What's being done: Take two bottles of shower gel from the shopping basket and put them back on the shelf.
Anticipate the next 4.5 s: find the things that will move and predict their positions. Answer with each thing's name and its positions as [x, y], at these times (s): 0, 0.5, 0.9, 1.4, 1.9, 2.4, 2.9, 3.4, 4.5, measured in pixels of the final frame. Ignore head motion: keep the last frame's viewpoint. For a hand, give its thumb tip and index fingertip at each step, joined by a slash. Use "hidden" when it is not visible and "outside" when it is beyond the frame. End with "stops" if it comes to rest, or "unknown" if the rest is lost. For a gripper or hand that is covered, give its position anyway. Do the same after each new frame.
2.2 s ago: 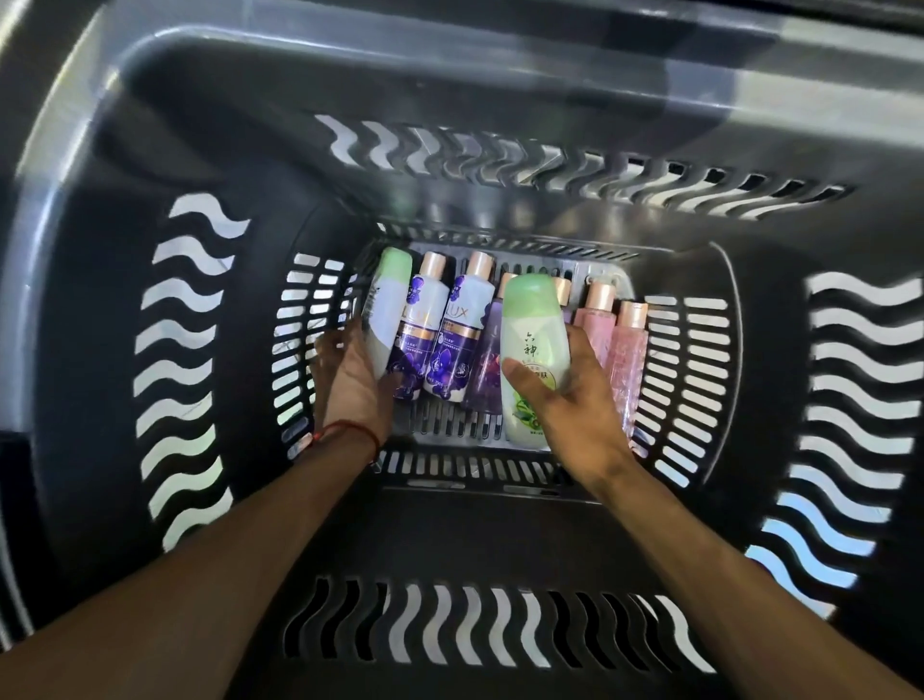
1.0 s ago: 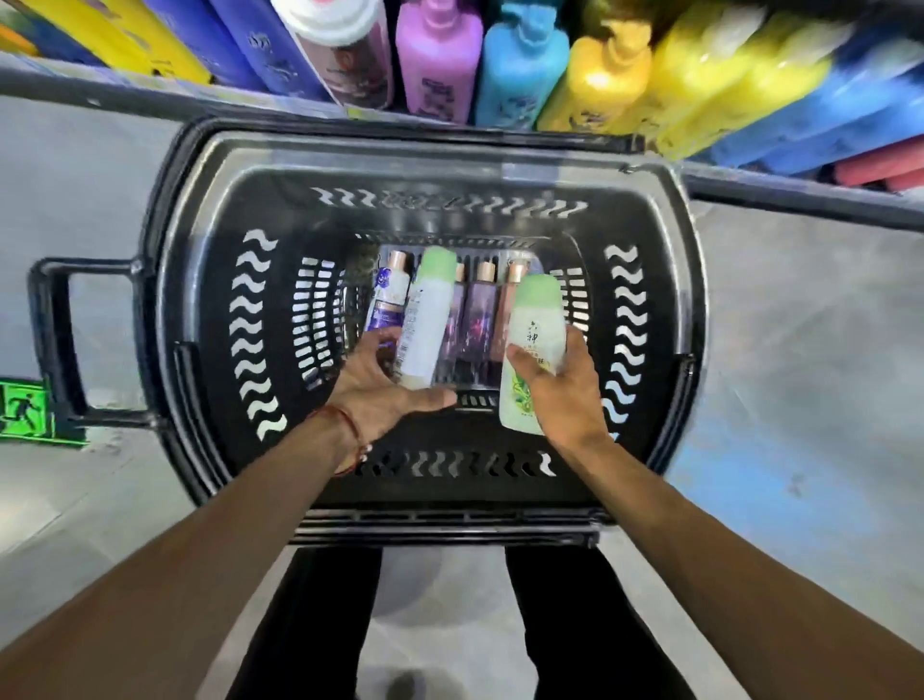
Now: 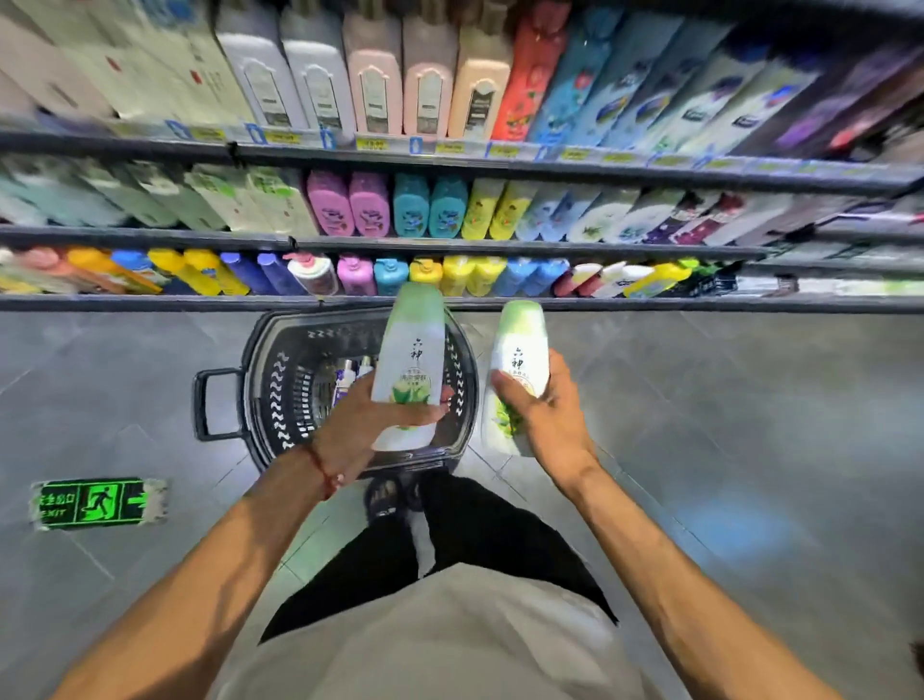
white herbal shower gel bottle with green cap: [410, 367] [530, 382] [875, 370] outside outside hidden hidden hidden hidden
white herbal shower gel bottle with green cap: [517, 375] [673, 422] outside outside outside hidden hidden hidden hidden
left hand: [445, 428]/[441, 389] [573, 445]/[537, 375] outside/[866, 369] outside outside unknown
right hand: [499, 384]/[516, 361] [664, 414]/[668, 379] outside outside outside unknown

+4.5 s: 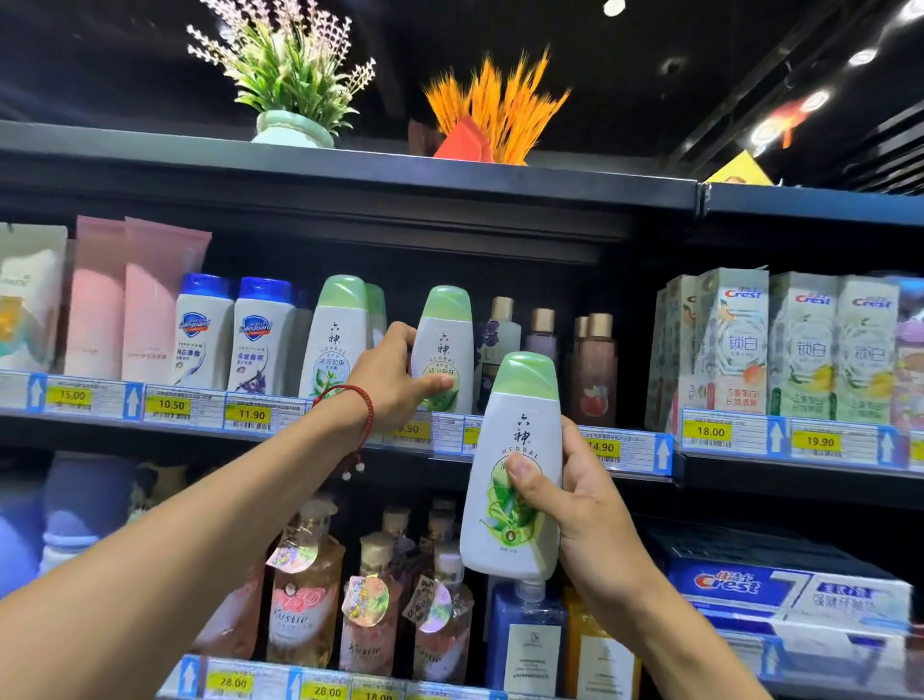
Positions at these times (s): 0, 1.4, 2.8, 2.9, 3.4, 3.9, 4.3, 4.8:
white herbal shower gel bottle with green cap: [515, 465] [514, 406] [479, 351] [479, 352] [472, 352] [462, 353] [445, 351] [445, 351]
left hand: [451, 378]/[423, 350] [370, 481]/[372, 413] [361, 479]/[370, 401] [362, 478]/[369, 401] [365, 478]/[369, 402] [365, 480]/[367, 401] [315, 546]/[334, 465] outside
right hand: [507, 468]/[503, 418] [461, 423]/[484, 373] [431, 371]/[456, 336] [434, 372]/[459, 332] [429, 372]/[454, 331] [438, 377]/[462, 346] [434, 526]/[437, 479] outside

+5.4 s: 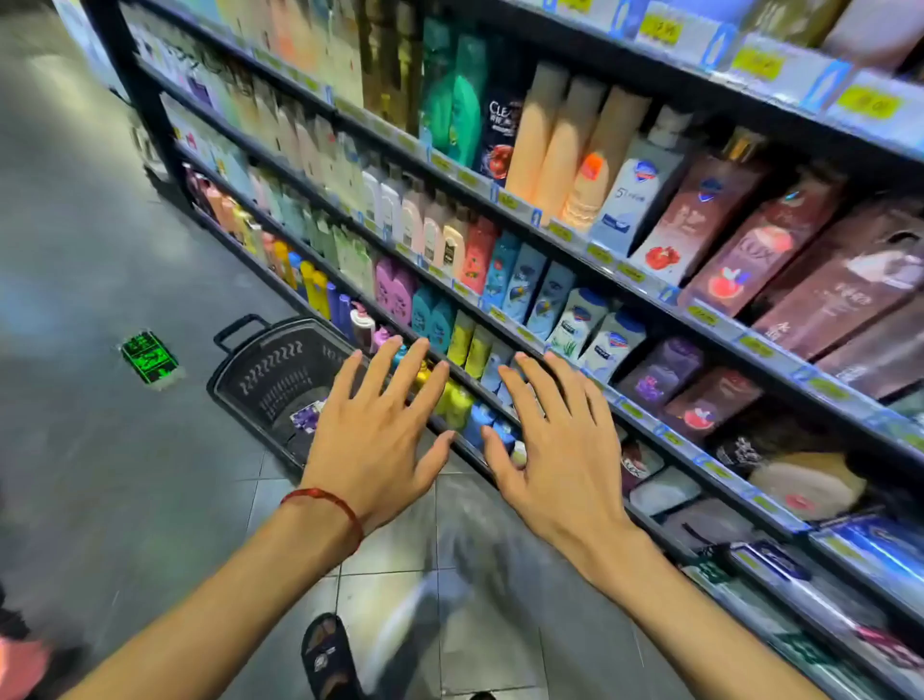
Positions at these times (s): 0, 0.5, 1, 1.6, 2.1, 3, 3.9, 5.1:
pink LUX bottle: hidden hidden [353, 446] [353, 446] [353, 446] [353, 446] [354, 444] [329, 432]
left hand: [447, 434]/[434, 369] [282, 414]/[282, 363] [273, 327]/[278, 301] [239, 291]/[264, 277] [245, 328]/[272, 320] [304, 405]/[318, 393] [301, 410]/[314, 400] [303, 425]/[300, 415]
right hand: [494, 424]/[512, 371] [316, 407]/[344, 364] [313, 332]/[334, 306] [280, 302]/[309, 291] [283, 344]/[308, 338] [340, 431]/[359, 431] [345, 450]/[359, 450] [326, 431]/[335, 431]

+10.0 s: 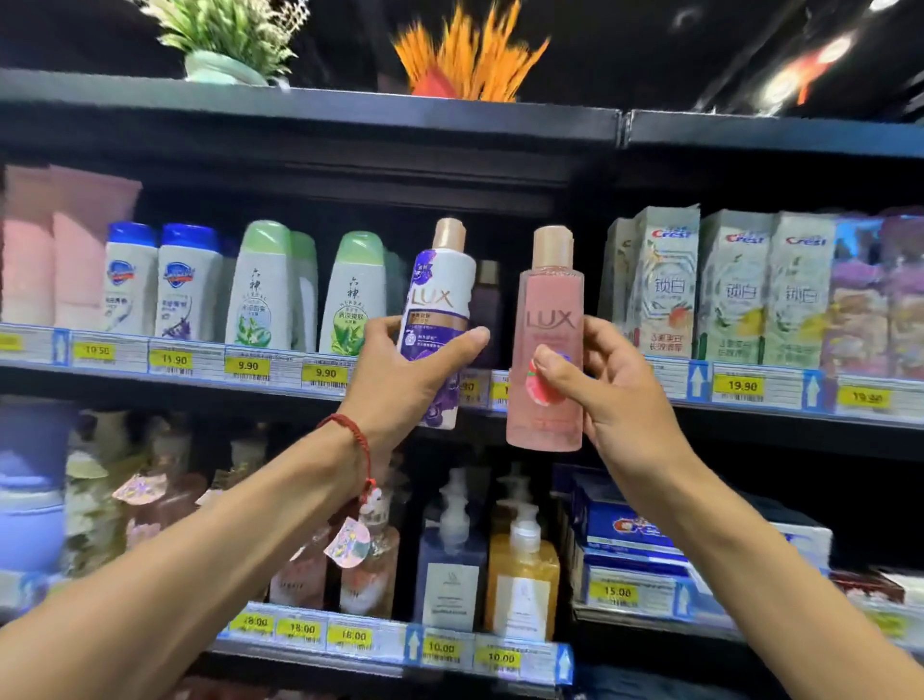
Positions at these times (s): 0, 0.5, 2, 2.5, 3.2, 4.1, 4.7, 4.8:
white and purple LUX bottle: [436, 323] [436, 282] [428, 299] stops
pink LUX bottle: [547, 341] [564, 329] [551, 331] [553, 335] [554, 273] [540, 309] stops
left hand: [477, 330]/[426, 322] [475, 279]/[423, 275] [462, 318]/[424, 325] [473, 403]/[450, 349] [464, 438]/[450, 363] stops
right hand: [537, 353]/[540, 322] [564, 339]/[559, 311] [546, 343]/[553, 310] [545, 349]/[554, 313] [534, 292]/[560, 270] [511, 336]/[545, 312] [523, 345]/[555, 329] [524, 344]/[557, 329]

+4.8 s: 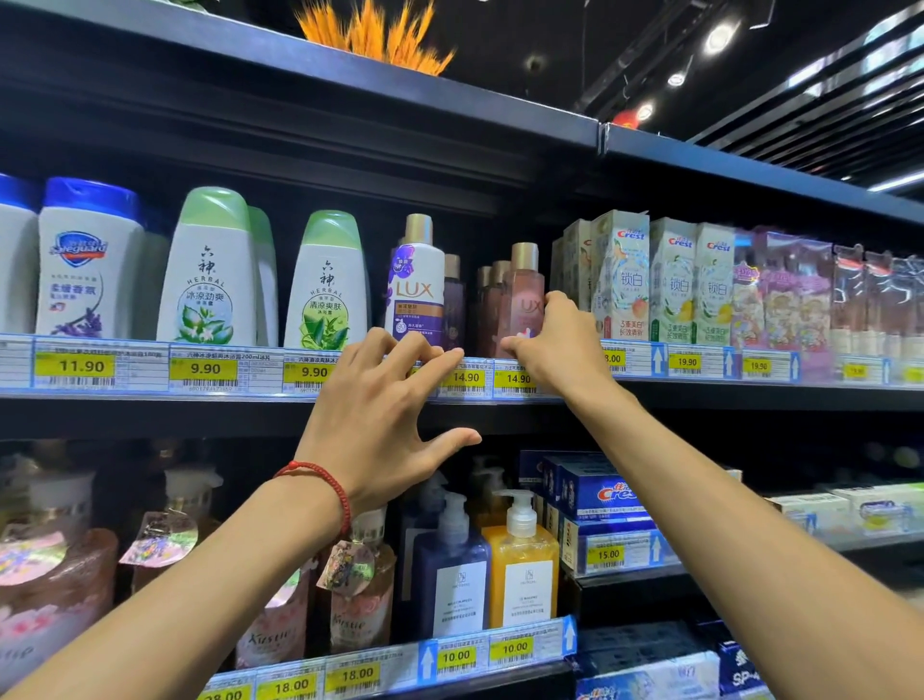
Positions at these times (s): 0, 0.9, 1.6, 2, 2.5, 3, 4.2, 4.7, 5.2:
left hand: [475, 428]/[448, 349] [472, 428]/[445, 349] outside/[291, 697] unknown
right hand: [506, 336]/[535, 320] [503, 365]/[505, 345] outside/[438, 675] unknown

